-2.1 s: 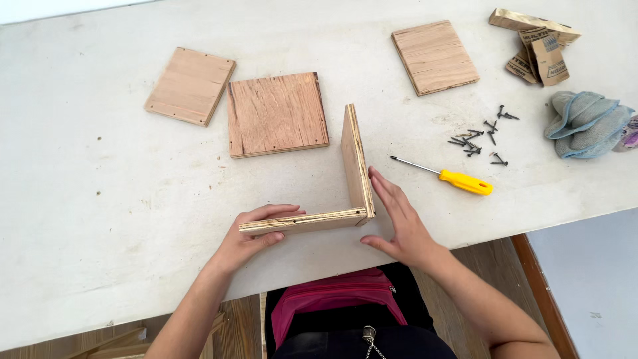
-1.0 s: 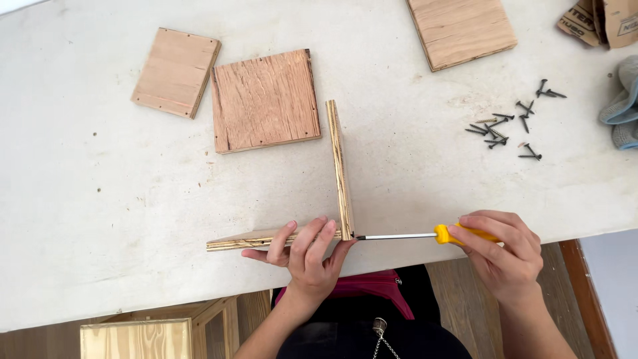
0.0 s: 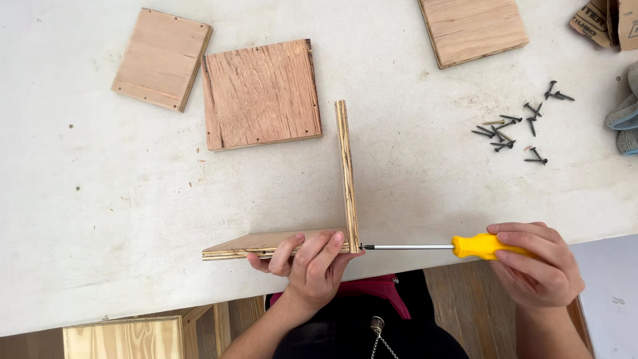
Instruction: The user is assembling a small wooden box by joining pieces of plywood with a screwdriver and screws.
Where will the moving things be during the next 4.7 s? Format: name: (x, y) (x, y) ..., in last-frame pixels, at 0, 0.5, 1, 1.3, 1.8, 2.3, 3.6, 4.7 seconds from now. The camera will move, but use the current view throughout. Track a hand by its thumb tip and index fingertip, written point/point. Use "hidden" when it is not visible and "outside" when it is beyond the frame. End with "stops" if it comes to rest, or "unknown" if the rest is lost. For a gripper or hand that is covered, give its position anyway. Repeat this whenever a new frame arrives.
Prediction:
yellow-handled screwdriver: (462, 246) (459, 246) (458, 246) (457, 243) (475, 237) (473, 236) (500, 230) (473, 227)
L-shaped plywood assembly: (327, 224) (324, 223) (328, 225) (322, 233) (333, 224) (337, 222) (320, 240) (328, 226)
left hand: (358, 251)/(339, 239) (354, 250)/(337, 238) (311, 258)/(283, 232) (256, 267)/(261, 245) (275, 259)/(282, 242) (274, 258)/(285, 240) (334, 280)/(321, 282) (364, 248)/(350, 234)
right hand: (479, 248)/(502, 255) (471, 262)/(493, 245) (491, 256)/(502, 241) (488, 246)/(500, 239) (489, 245)/(501, 226) (494, 246)/(507, 225) (534, 246)/(546, 245) (497, 236)/(535, 214)

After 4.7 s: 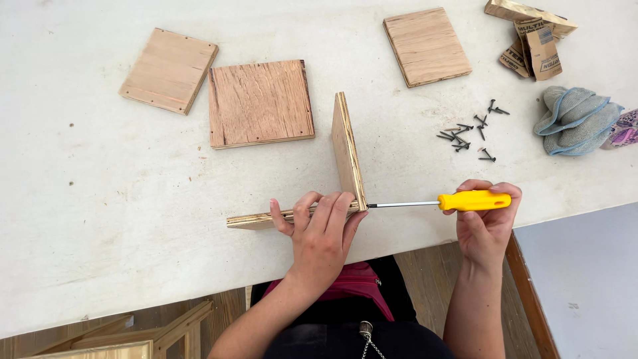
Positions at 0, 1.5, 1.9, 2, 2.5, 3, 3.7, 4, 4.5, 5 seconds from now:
left hand: (363, 214)/(352, 200) (361, 206)/(345, 205) (341, 205)/(329, 207) (341, 202)/(335, 205) (339, 197)/(335, 203) (337, 199)/(335, 201) (368, 208)/(338, 214) (368, 207)/(338, 213) (364, 219)/(349, 198) (263, 220)/(274, 205)
right hand: (468, 209)/(495, 188) (470, 202)/(491, 184) (461, 210)/(480, 188) (466, 210)/(478, 187) (475, 189)/(469, 187) (468, 215)/(475, 195) (479, 204)/(481, 182) (473, 213)/(494, 180) (474, 211)/(483, 184) (476, 198)/(483, 179)

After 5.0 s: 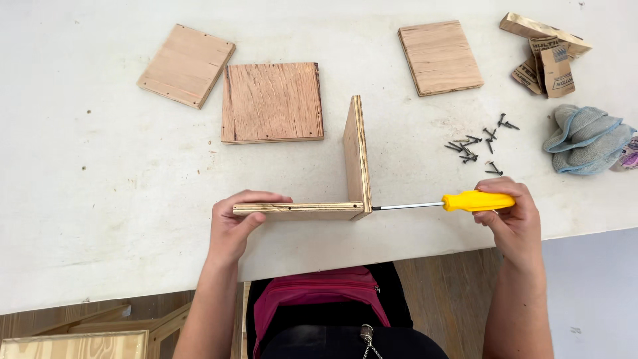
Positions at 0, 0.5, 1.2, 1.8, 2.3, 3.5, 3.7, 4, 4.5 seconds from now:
yellow-handled screwdriver: (452, 202) (452, 207) (459, 209) (455, 213) (459, 198) (434, 181) stops
L-shaped plywood assembly: (337, 197) (337, 200) (337, 198) (337, 185) (335, 179) (331, 188) (332, 189) (331, 188) (304, 174)
left hand: (267, 213)/(278, 200) (268, 207)/(280, 204) (269, 203)/(281, 200) (269, 197)/(282, 194) (269, 194)/(281, 191) (279, 218)/(278, 192) (279, 217)/(277, 192) (281, 211)/(284, 197) (261, 172)/(261, 163)
right hand: (479, 208)/(488, 190) (470, 217)/(473, 195) (502, 202)/(495, 204) (488, 208)/(479, 220) (496, 206)/(493, 183) (435, 197)/(453, 190) (434, 200)/(451, 190) (394, 216)/(400, 200) (336, 212)/(362, 173)

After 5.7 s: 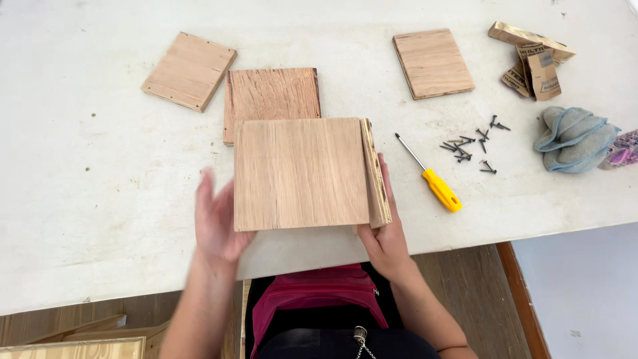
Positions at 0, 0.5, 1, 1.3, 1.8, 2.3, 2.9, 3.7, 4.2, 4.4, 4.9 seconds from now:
L-shaped plywood assembly: (311, 174) (315, 179) (304, 181) (305, 180) (302, 179) (299, 184) stops
left hand: (209, 171)/(263, 164) (293, 218)/(305, 191) (287, 218)/(323, 232) (287, 220)/(321, 229) (273, 219)/(309, 221) (256, 220)/(290, 218) (264, 221)/(298, 229) (270, 225)/(301, 253) (264, 220)/(298, 237) (260, 217)/(290, 240) (264, 220)/(293, 253)
right hand: (355, 213)/(385, 163) (356, 214)/(383, 174) (348, 215)/(375, 169) (351, 215)/(377, 171) (359, 211)/(379, 169) (333, 228)/(364, 186) (341, 226)/(374, 184) (339, 228)/(373, 184) (349, 224)/(374, 182) (343, 223)/(372, 181) (438, 176)/(474, 145)

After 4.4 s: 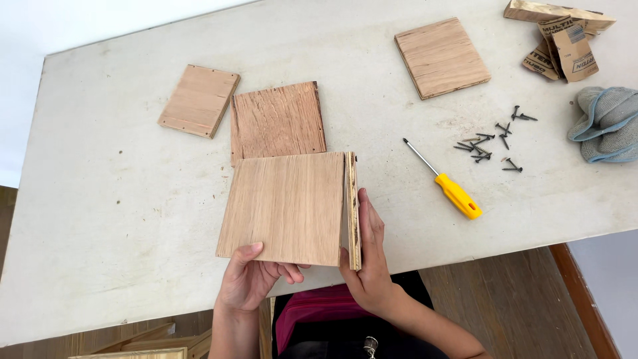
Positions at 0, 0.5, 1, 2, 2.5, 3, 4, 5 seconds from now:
L-shaped plywood assembly: (292, 208) (295, 208) (299, 211) (295, 212) (290, 212) (294, 213) (297, 215) (302, 219)
dark screw: hidden hidden (476, 146) (400, 242) (376, 258) (374, 262) (381, 217) (378, 221)
left hand: (261, 244)/(292, 266) (264, 248)/(295, 279) (269, 250)/(298, 277) (262, 251)/(295, 270) (256, 260)/(278, 238) (264, 263)/(285, 239) (261, 255)/(294, 279) (278, 259)/(314, 285)
right hand: (342, 246)/(366, 203) (439, 192)/(476, 155) (466, 148)/(467, 148) (400, 245)/(404, 240) (380, 253)/(381, 255) (374, 259)/(376, 259) (384, 215)/(386, 213) (378, 218)/(384, 219)

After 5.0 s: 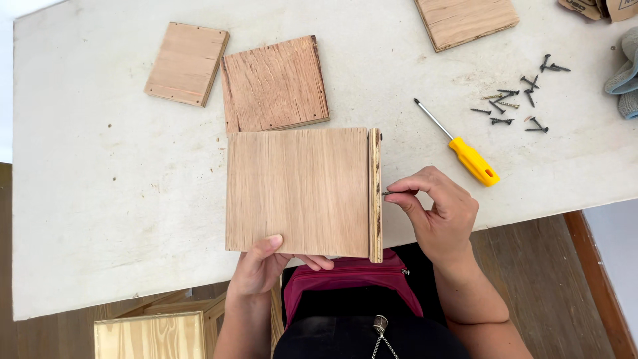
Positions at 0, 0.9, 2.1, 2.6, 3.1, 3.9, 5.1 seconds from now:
L-shaped plywood assembly: (304, 192) (306, 198) (307, 198) (323, 195) (313, 192) (319, 201) (320, 206)
dark screw: (388, 193) (386, 203) (392, 204) (398, 205) (397, 202) (408, 200) (411, 208)
left hand: (280, 236)/(320, 260) (278, 239)/(317, 266) (276, 239)/(311, 237) (293, 241)/(311, 208) (313, 232)/(325, 203) (326, 243)/(351, 234) (328, 248)/(347, 224)
right hand: (388, 190)/(395, 191) (391, 201)/(401, 215) (392, 201)/(391, 205) (401, 202)/(395, 206) (392, 207)/(391, 198) (411, 218)/(404, 200) (406, 213)/(405, 218)

